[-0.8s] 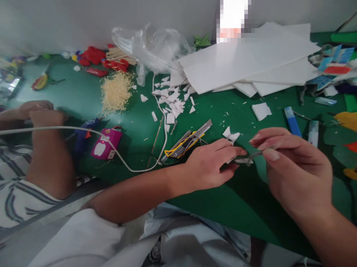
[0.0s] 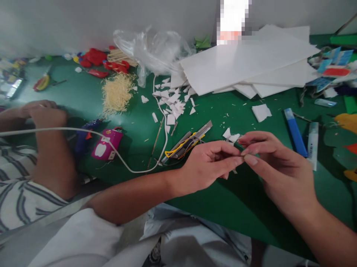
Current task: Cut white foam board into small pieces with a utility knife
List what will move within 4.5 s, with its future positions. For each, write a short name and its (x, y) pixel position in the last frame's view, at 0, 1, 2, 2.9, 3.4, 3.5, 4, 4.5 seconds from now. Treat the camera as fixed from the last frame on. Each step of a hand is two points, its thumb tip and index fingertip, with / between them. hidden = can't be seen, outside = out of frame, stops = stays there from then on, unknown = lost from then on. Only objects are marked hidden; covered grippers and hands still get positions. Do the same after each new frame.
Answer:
small white foam model with green leaf piece: (235, 160) (233, 160) (228, 157) (229, 157) (229, 157) (229, 157) (230, 157) (231, 154)
left hand: (258, 164)/(239, 161) (250, 155)/(236, 164) (233, 161)/(235, 161) (239, 160)/(236, 161) (238, 160)/(235, 162) (237, 161)/(236, 162) (240, 161)/(235, 159) (238, 158)/(224, 158)
right hand: (243, 156)/(247, 158) (244, 153)/(239, 158) (241, 161)/(235, 168) (240, 158)/(242, 162) (241, 158)/(241, 163) (243, 159)/(242, 164) (243, 161)/(242, 166) (240, 157)/(236, 163)

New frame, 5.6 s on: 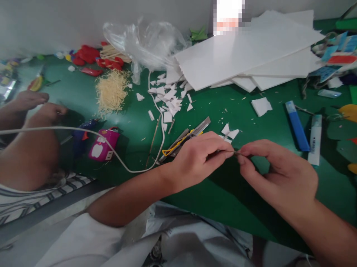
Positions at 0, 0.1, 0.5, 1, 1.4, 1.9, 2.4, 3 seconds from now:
left hand: (229, 152)/(233, 156) (232, 151)/(232, 156) (242, 155)/(231, 160) (246, 156)/(235, 159) (250, 154)/(237, 158) (249, 153)/(235, 157) (242, 154)/(237, 153) (240, 150)/(231, 152)
right hand: (242, 154)/(241, 159) (244, 153)/(241, 159) (243, 151)/(240, 155) (242, 157)/(243, 158) (241, 153)/(240, 157) (239, 153)/(241, 156) (245, 149)/(244, 154) (244, 155)/(245, 143)

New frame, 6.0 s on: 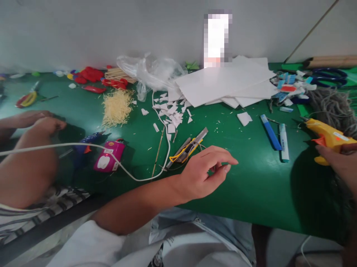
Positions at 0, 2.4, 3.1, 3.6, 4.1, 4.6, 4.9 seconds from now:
long white foam board: (224, 84) (224, 84) (224, 84) (231, 70) (232, 20) (211, 12) (280, 45)
left hand: (228, 167)/(237, 168) (240, 179)/(235, 179) (204, 132)/(202, 126) (201, 106)/(201, 90) (196, 94)/(202, 71) (183, 79)/(188, 54) (208, 101)/(216, 95)

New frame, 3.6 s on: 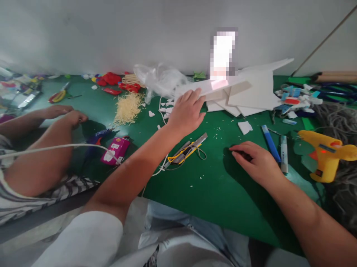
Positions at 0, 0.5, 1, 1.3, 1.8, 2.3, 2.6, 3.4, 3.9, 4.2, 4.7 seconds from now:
long white foam board: (231, 82) (230, 41) (210, 36) (269, 63) (276, 122) (276, 113) (275, 112) (274, 113) (273, 110) (274, 105) (260, 120)
yellow utility knife: (191, 149) (191, 149) (191, 149) (191, 149) (191, 149) (191, 149) (186, 145) (186, 139) (182, 144) (186, 140) (184, 134)
piece of grey string: (201, 154) (201, 154) (201, 154) (201, 154) (201, 154) (201, 154) (198, 149) (195, 144) (188, 183) stops
left hand: (202, 113)/(203, 98) (196, 101)/(203, 82) (183, 88)/(190, 67) (203, 108)/(213, 103) (222, 171)/(221, 168) (182, 159)/(183, 153) (179, 154)/(178, 149) (187, 144)/(187, 148) (180, 153)/(178, 152) (181, 148)/(181, 145) (181, 132)/(184, 124)
right hand: (233, 152)/(228, 153) (233, 153)/(228, 154) (233, 152)/(228, 153) (231, 152)/(229, 149) (257, 141)/(248, 135) (259, 145)/(267, 137) (258, 143)/(271, 143) (259, 146)/(271, 147) (261, 144)/(271, 144) (265, 144)/(279, 140) (263, 148)/(273, 137)

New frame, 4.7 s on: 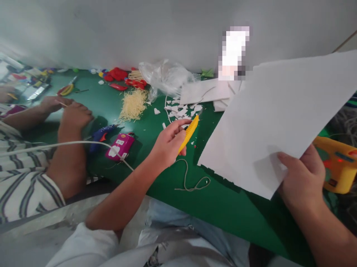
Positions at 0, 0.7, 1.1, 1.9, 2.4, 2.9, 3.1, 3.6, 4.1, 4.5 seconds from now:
long white foam board: (272, 122) (250, 129) (251, 116) (223, 129) (227, 135) (230, 129) (235, 127) (275, 100) (252, 122) (234, 152)
yellow utility knife: (189, 133) (196, 127) (192, 120) (182, 113) (185, 116) (191, 118) (193, 122) (194, 145) (169, 170) (194, 154)
left hand: (188, 131)/(190, 124) (205, 130)/(203, 126) (203, 128)/(198, 123) (194, 121)/(190, 112) (196, 123)/(192, 114) (200, 129)/(196, 119) (203, 133)/(196, 122) (210, 156)/(198, 151) (180, 172)/(178, 169) (199, 154)/(197, 153)
right hand: (274, 152)/(286, 141) (257, 149)/(262, 139) (262, 146)/(258, 142) (251, 149)/(256, 136) (252, 148)/(258, 137) (253, 148)/(258, 137) (260, 146)/(264, 136) (283, 144)/(307, 132) (279, 144)/(284, 132) (259, 147)/(260, 139)

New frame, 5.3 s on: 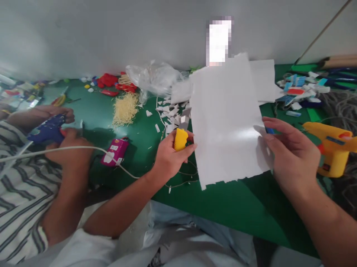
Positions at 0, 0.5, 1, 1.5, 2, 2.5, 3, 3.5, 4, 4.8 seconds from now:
long white foam board: (229, 121) (216, 132) (207, 136) (210, 134) stops
yellow utility knife: (181, 137) (187, 153) (189, 150) (226, 150) (240, 149) (241, 149) stops
left hand: (196, 144)/(188, 137) (198, 159)/(194, 146) (201, 158)/(200, 152) (219, 161)/(230, 139) (235, 158)/(243, 136) (238, 161)/(246, 140) (240, 163)/(246, 140) (240, 165)/(247, 141) (243, 164)/(248, 141) (243, 164)/(248, 140)
right hand: (262, 135)/(265, 127) (260, 136)/(254, 132) (237, 150)/(248, 132) (240, 161)/(253, 143) (239, 162)/(253, 141) (239, 162)/(253, 142) (240, 162)/(250, 142) (246, 164)/(249, 142) (251, 163)/(245, 142) (253, 162)/(244, 142)

